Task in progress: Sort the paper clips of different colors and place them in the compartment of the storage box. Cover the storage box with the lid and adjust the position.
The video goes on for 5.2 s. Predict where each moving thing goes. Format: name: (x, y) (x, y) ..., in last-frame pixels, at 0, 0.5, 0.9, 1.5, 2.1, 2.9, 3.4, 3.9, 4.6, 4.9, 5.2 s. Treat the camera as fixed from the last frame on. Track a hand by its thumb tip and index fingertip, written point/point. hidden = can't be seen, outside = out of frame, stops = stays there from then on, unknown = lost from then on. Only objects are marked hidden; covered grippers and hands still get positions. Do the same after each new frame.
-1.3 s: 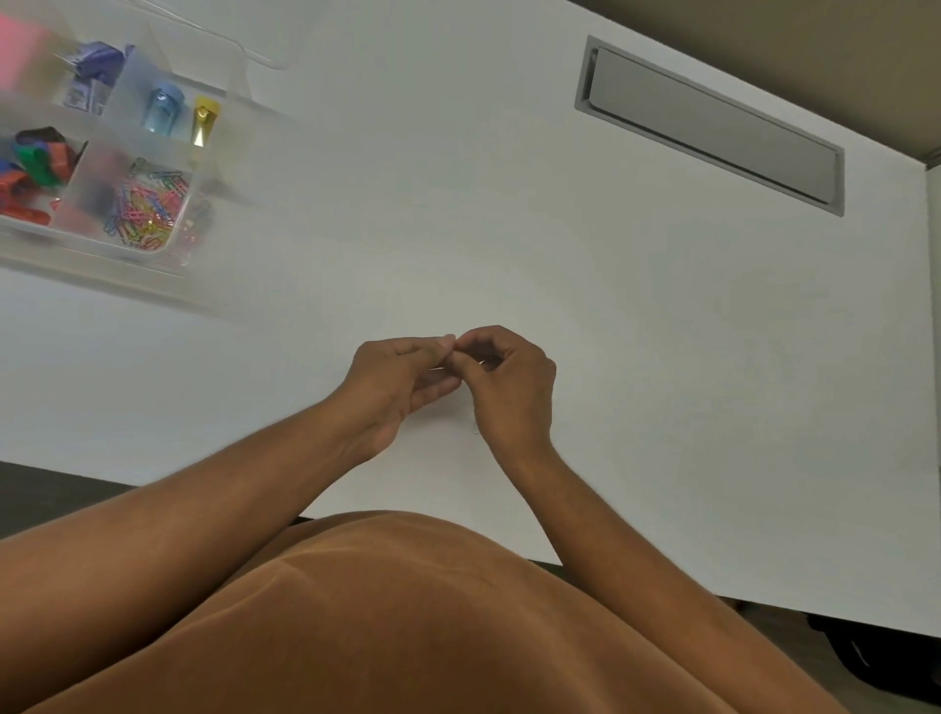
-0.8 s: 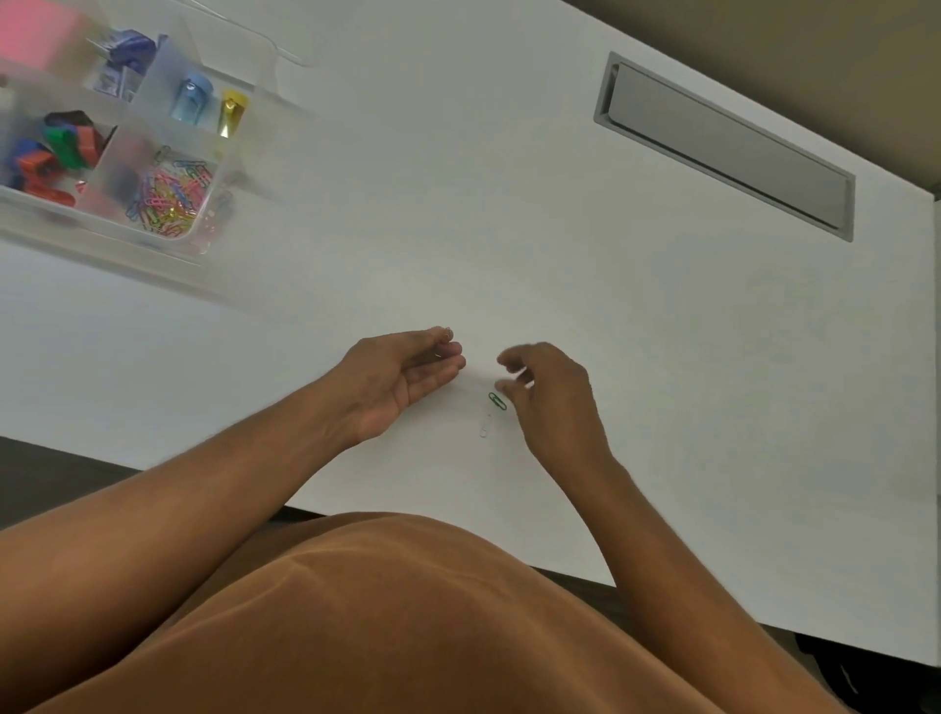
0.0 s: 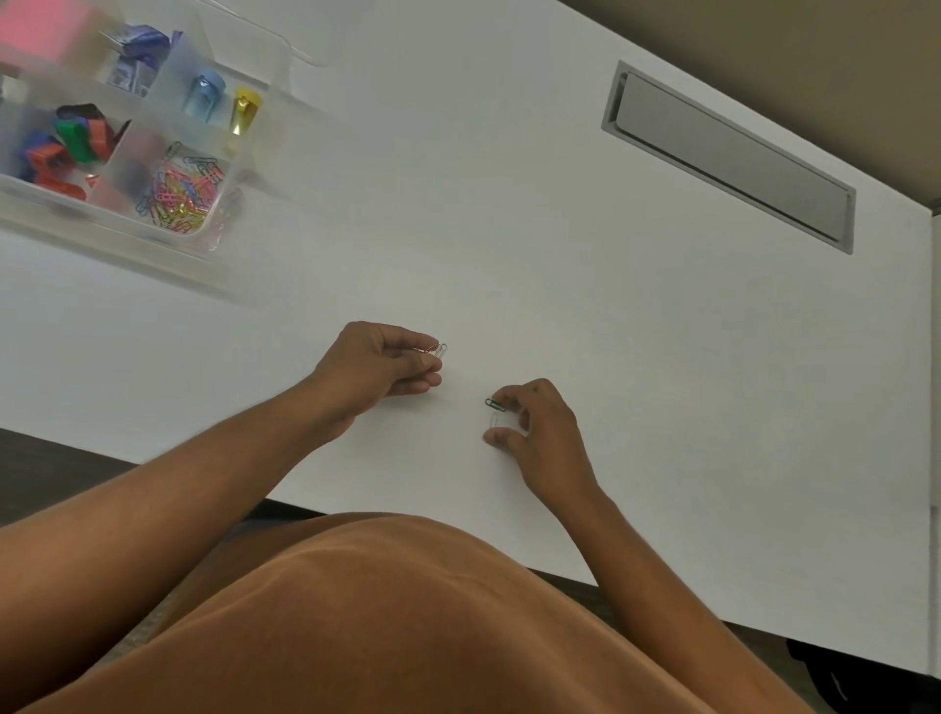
clear plastic lid: (294, 21) (294, 21) (294, 21) (294, 21) (294, 21) (294, 21) (294, 21) (294, 21) (294, 21) outside outside
green paper clip: (496, 403) (493, 417) (492, 419) (489, 421) (451, 371) (422, 352) hidden hidden hidden hidden hidden
small bunch of paper clips: (434, 356) (444, 368) (464, 376) (424, 353) (396, 347) (338, 314) (156, 176) hidden hidden hidden hidden
white paper clip: (491, 423) (479, 401) (469, 384) hidden hidden hidden hidden hidden hidden hidden hidden
left hand: (429, 358)/(434, 350) (441, 379)/(444, 366) (456, 375)/(466, 377) (429, 360)/(427, 351) (401, 353)/(398, 345) (335, 321)/(339, 305) (144, 173)/(149, 155) (98, 138)/(104, 120) outside outside outside
right hand: (489, 433)/(495, 401) (488, 436)/(502, 423) (473, 389)/(474, 391) (497, 425)/(494, 423) (468, 375)/(457, 368) (451, 357)/(438, 351) (179, 181)/(184, 186) (188, 150)/(184, 141) (310, 1)/(349, 4) (330, 5)/(362, 11) outside

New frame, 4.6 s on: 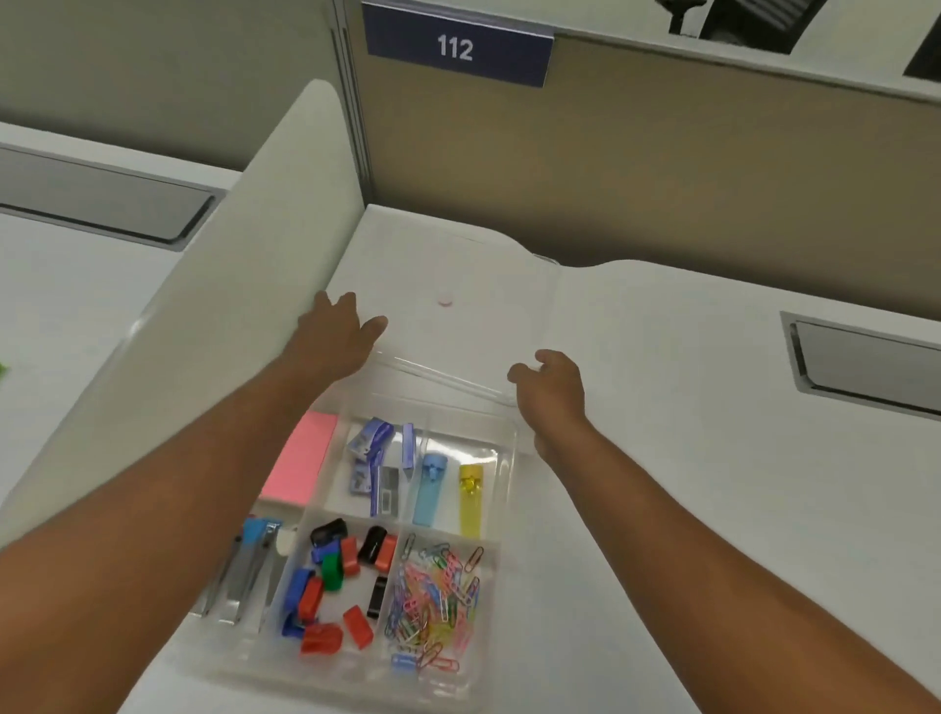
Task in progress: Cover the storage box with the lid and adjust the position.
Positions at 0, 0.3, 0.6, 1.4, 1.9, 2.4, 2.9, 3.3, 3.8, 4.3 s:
clear plastic lid: (445, 302) (453, 304) (459, 260) (392, 519) (391, 507) (403, 502) (408, 494) (406, 499) (403, 508) (411, 499)
left hand: (378, 319)/(348, 311) (366, 318)/(342, 295) (302, 246)/(327, 256) (189, 544)/(196, 522) (198, 566)/(207, 539) (228, 583)/(231, 531) (337, 435)/(309, 380) (332, 436)/(302, 391) (282, 550)/(233, 501) (289, 537)/(241, 488)
right hand: (516, 368)/(539, 349) (526, 358)/(544, 345) (560, 362)/(563, 343) (580, 477)/(546, 433) (525, 468)/(538, 415) (530, 457)/(551, 409) (461, 458)/(516, 397) (459, 462)/(511, 398) (466, 589)/(520, 510) (466, 582)/(527, 499)

